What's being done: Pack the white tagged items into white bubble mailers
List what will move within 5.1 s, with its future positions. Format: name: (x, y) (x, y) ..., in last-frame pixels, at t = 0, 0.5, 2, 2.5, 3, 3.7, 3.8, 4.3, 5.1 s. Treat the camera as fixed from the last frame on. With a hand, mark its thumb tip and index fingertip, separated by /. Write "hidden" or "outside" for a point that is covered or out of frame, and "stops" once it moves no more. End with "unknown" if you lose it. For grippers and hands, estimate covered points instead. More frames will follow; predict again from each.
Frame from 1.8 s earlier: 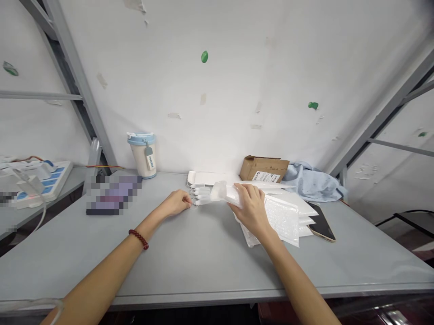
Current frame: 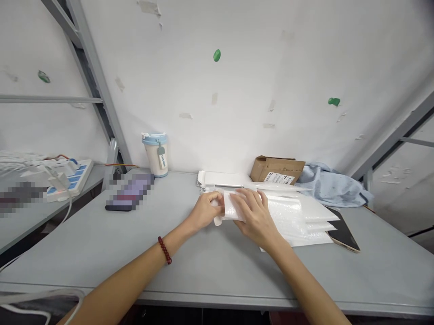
white bubble mailer: (259, 204) (260, 202) (288, 181) (297, 202) (302, 204) stops
white bubble mailer: (225, 179) (225, 179) (225, 179) (225, 179) (229, 177) (222, 165) (219, 163) (244, 192) (257, 195)
left hand: (227, 208)/(222, 208) (228, 198)/(225, 196) (244, 186)/(243, 194) (253, 198)/(254, 205) (219, 184)/(222, 184) (206, 164)/(207, 165) (205, 170)/(206, 172) (230, 208)/(237, 211) (226, 204)/(226, 199)
right hand: (237, 210)/(230, 197) (250, 209)/(234, 191) (259, 190)/(268, 178) (261, 192)/(262, 196) (261, 195)/(266, 200) (262, 194)/(266, 196) (262, 192)/(265, 189) (253, 199)/(240, 187) (244, 211)/(234, 190)

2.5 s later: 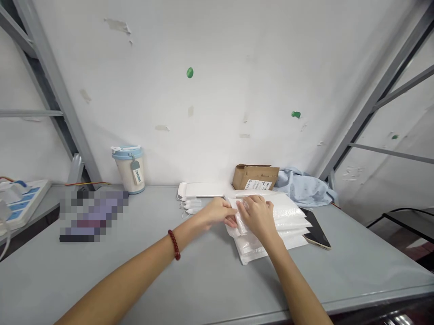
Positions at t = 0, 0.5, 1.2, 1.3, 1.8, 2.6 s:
white bubble mailer: (205, 189) (210, 187) (201, 175) (197, 174) (219, 203) (233, 205)
left hand: (233, 207)/(234, 214) (201, 194)/(204, 194) (185, 175)/(187, 177) (183, 182)/(185, 184) (208, 221)/(216, 223) (204, 216)/(206, 211)
right hand: (240, 200)/(243, 203) (241, 202)/(247, 207) (242, 202)/(246, 203) (242, 200)/(244, 196) (232, 209)/(218, 197) (224, 222)/(214, 200)

